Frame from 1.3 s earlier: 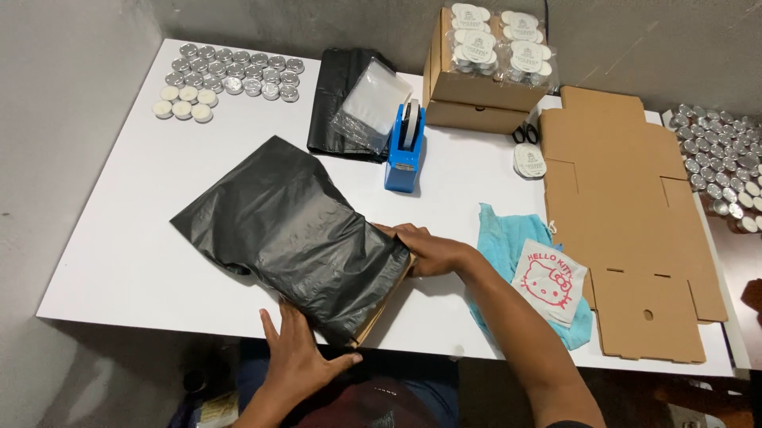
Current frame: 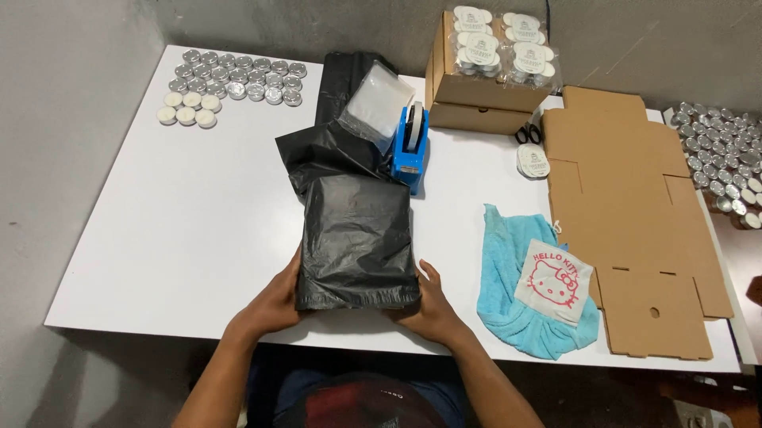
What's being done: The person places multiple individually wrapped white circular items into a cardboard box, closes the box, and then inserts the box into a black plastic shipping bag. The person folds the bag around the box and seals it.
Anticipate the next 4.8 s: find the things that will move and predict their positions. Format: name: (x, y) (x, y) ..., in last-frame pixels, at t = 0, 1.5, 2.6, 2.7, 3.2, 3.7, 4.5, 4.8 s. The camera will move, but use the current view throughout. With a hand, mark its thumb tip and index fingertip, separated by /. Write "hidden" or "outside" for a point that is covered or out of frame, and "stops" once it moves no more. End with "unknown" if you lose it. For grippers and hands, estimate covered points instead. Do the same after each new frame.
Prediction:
black plastic shipping bag: (355, 232) (349, 243) (345, 273) (344, 272) (343, 258) (345, 261) (346, 291) (352, 299)
left hand: (315, 312)/(308, 229) (308, 303)/(292, 253) (312, 321)/(284, 272) (322, 326)/(281, 261) (303, 307)/(282, 264) (293, 314)/(286, 282) (293, 214)/(284, 202) (281, 234)/(270, 222)
right hand: (388, 316)/(395, 266) (392, 305)/(396, 275) (387, 316)/(403, 276) (380, 319)/(404, 255) (382, 303)/(397, 257) (389, 301)/(399, 268) (385, 214)/(372, 219) (379, 225)/(378, 235)

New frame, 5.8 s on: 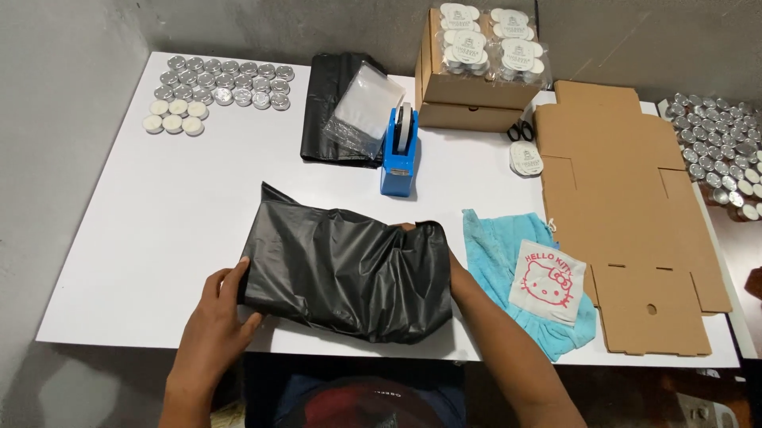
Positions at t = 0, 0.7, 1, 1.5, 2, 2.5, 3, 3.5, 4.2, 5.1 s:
black plastic shipping bag: (348, 269) (354, 267) (348, 272) (326, 272) (343, 250) (382, 207) (380, 272) (377, 284) (390, 268) (384, 239)
closed brown cardboard box: hidden hidden hidden hidden hidden hidden (390, 248) (403, 261) hidden hidden
left hand: (261, 318)/(245, 258) (319, 267)/(306, 221) (314, 228)/(291, 212) (299, 302)/(276, 321) (331, 236)/(304, 216) (348, 255)/(307, 191) (327, 303)/(324, 244) (282, 248)/(290, 231) (287, 280)/(269, 174) (292, 230)/(296, 241)
right hand: (400, 239)/(393, 226) (484, 258)/(478, 246) (396, 357)/(389, 347) (363, 310)/(376, 271) (372, 255)/(382, 221) (407, 263)/(443, 212) (489, 287)/(475, 205) (506, 248)/(492, 248) (510, 277)/(517, 187) (482, 230)/(469, 232)

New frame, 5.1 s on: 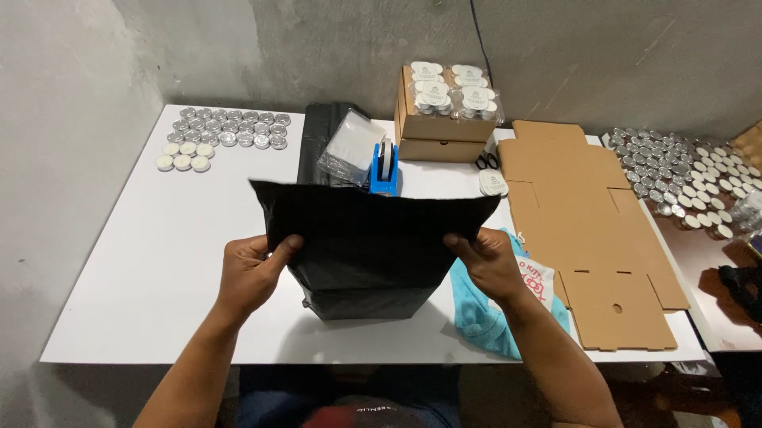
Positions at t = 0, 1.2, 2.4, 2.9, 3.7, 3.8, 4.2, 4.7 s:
black plastic shipping bag: (371, 250) (369, 243) (368, 233) (370, 240) (373, 274) (372, 275) (370, 275) (358, 317)
left hand: (290, 244)/(293, 255) (382, 284)/(384, 236) (377, 308)/(374, 235) (378, 305)/(365, 229) (334, 302)/(334, 240) (325, 305)/(327, 246) (322, 310)/(325, 251) (305, 354)/(321, 327)
right hand: (456, 239)/(445, 242) (427, 226)/(422, 226) (369, 310)/(373, 234) (380, 301)/(381, 232) (414, 294)/(400, 236) (418, 294)/(404, 236) (428, 295)/(408, 242) (413, 375)/(409, 315)

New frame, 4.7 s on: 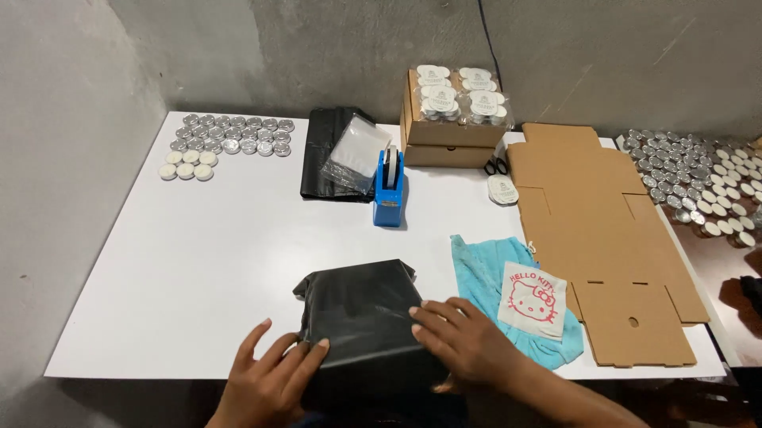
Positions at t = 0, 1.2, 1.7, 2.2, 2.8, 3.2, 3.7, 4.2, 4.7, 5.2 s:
black plastic shipping bag: (363, 331) (365, 294) (362, 296) (359, 295) (362, 294) (358, 291) (357, 285) (347, 285) (356, 283) (359, 284)
left hand: (308, 369)/(325, 341) (332, 330)/(330, 292) (328, 313)/(320, 302) (334, 316)/(330, 295) (354, 304)/(351, 306) (344, 303)/(336, 298) (335, 315)/(356, 304) (355, 329)/(365, 295) (336, 331)/(356, 300) (334, 331)/(354, 301)
right hand: (420, 391)/(416, 329) (417, 321)/(429, 281) (415, 302)/(418, 298) (400, 304)/(401, 300) (398, 295)/(404, 295) (393, 289)/(404, 289) (392, 287)/(409, 283) (361, 323)/(357, 279) (387, 284)/(377, 264) (393, 214)/(396, 198)

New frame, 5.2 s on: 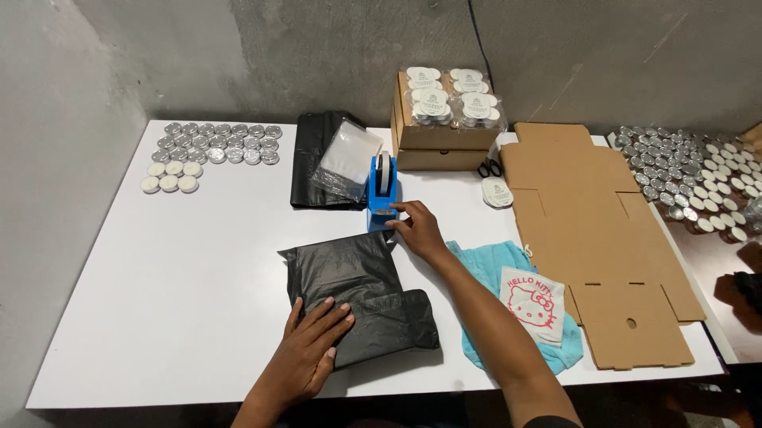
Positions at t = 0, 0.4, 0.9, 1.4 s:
blue tape dispenser: (382, 193) (384, 191) (380, 169) (380, 165)
right hand: (388, 222)/(390, 205) (397, 217)/(394, 203) (388, 194)/(388, 179) (382, 183)/(381, 177)

